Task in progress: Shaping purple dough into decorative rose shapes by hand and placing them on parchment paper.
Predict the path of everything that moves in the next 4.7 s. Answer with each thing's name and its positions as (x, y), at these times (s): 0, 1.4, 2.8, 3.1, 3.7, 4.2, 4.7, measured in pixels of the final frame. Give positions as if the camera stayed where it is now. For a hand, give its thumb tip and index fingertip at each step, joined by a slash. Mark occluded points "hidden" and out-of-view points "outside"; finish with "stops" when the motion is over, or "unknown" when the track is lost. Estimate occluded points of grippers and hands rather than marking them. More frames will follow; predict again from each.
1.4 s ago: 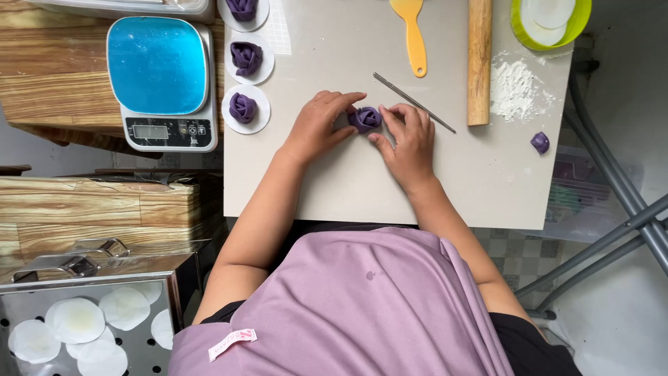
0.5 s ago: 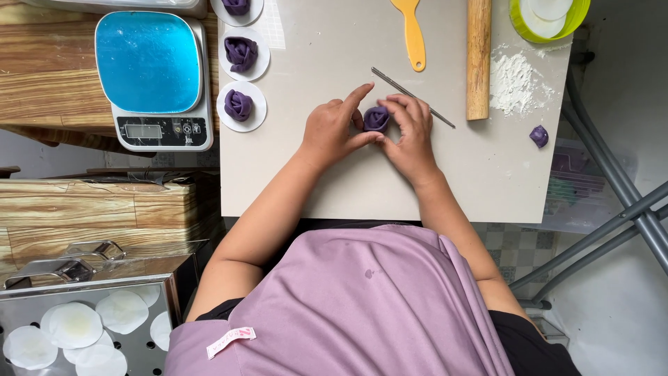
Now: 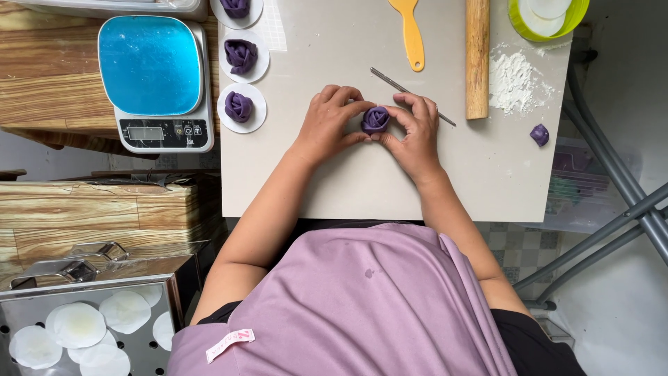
left hand: (369, 140)/(371, 109) (363, 128)/(364, 110) (362, 129)/(363, 114) (361, 130)/(364, 111) (370, 138)/(370, 107) (378, 144)/(377, 108) (379, 143)/(377, 109)
right hand: (368, 137)/(380, 110) (375, 136)/(384, 110) (377, 134)/(385, 111) (377, 134)/(385, 111) (424, 115)/(428, 90) (532, 7)/outside (531, 12)/outside

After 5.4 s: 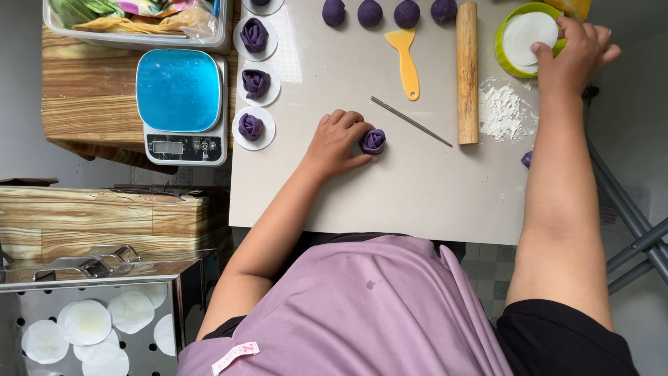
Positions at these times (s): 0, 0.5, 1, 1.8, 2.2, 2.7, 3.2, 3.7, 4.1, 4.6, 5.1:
purple dough rose: (373, 142) (373, 142) (372, 145) (379, 154) (376, 151) (376, 148) (376, 148) (373, 147) (312, 167) (242, 166) (248, 165)
round white parchment paper: (530, 38) (540, 37) (452, 128) (383, 146) (379, 148) (379, 148) (379, 149) (375, 148) (316, 166) (246, 165) (252, 165)
left hand: (374, 159)/(371, 132) (376, 163)/(374, 130) (370, 153)/(372, 134) (380, 166)/(377, 147) (377, 165)/(375, 144) (375, 161)/(374, 142) (375, 161)/(374, 140) (370, 162)/(371, 139) (314, 181)/(311, 158) (252, 176)/(234, 163) (261, 177)/(239, 162)
right hand: (533, 47)/(558, 22) (566, 38)/(569, 35) (475, 138)/(480, 132) (394, 154)/(396, 146) stops

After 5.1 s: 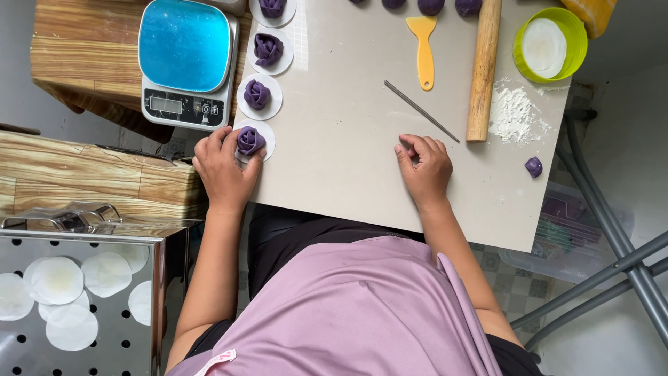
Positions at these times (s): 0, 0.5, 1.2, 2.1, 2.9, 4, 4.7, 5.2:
thin metal chopstick: (422, 112) (422, 112) (421, 114) (436, 130) (443, 126) stops
purple dough ball: outside outside outside outside outside hidden hidden (388, 129)
left hand: (262, 155)/(241, 136) (272, 151)/(228, 120) (407, 149)/(392, 88) (423, 143)/(435, 100) (364, 2)/outside (368, 131)/(375, 72) (355, 80)/(353, 55) (354, 79)/(355, 58)
right hand: (399, 145)/(402, 140) (399, 146)/(402, 141) (407, 145)/(418, 131) (411, 153)/(432, 132) (413, 149)/(428, 129) (366, 121)/(367, 101) (357, 76)/(370, 79) (376, 128)/(386, 135)

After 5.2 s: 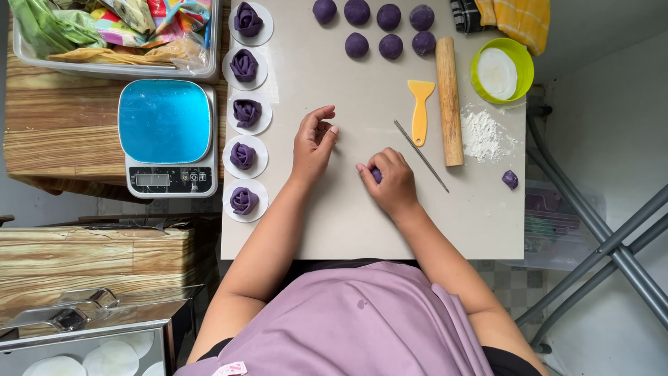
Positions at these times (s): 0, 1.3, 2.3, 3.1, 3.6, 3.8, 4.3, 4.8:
right hand: (361, 167)/(371, 172) (361, 161)/(376, 168) (359, 173)/(372, 176) (365, 154)/(369, 148) (345, 142)/(358, 135) (340, 121)/(353, 113) (367, 167)/(374, 165) (341, 121)/(357, 101)

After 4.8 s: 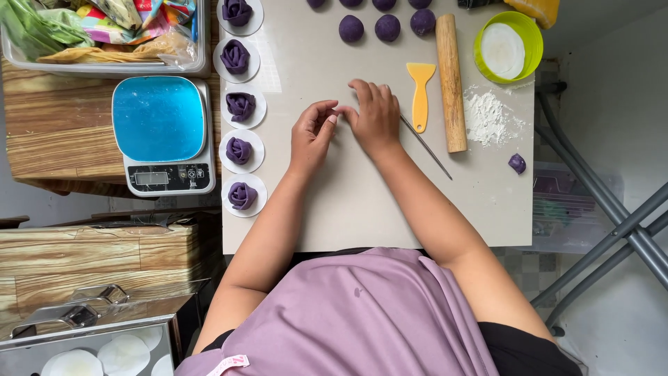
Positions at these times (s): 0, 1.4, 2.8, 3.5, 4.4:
right hand: (338, 108)/(353, 86) (368, 142)/(376, 139) (332, 135)/(352, 131) (342, 170)/(364, 168) (351, 153)/(368, 154)

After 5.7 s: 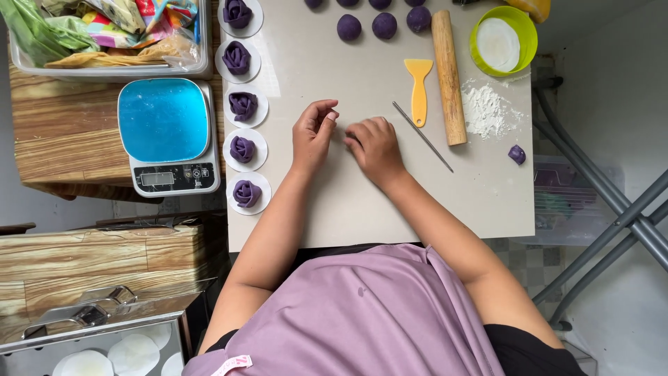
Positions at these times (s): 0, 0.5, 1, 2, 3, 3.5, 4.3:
purple dough ball: hidden (367, 161) hidden hidden (380, 164) (374, 154) (351, 147)
left hand: (330, 115)/(336, 103) (333, 112)/(338, 100) (332, 114)/(338, 104) (333, 114)/(339, 104) (336, 120)/(345, 111) (344, 125)/(352, 117) (343, 122)/(348, 150)
right hand: (343, 140)/(348, 133) (348, 158)/(367, 158) (346, 142)/(358, 142) (347, 149)/(358, 145) (385, 133)/(378, 115) (363, 157)/(374, 144) (351, 153)/(358, 148)

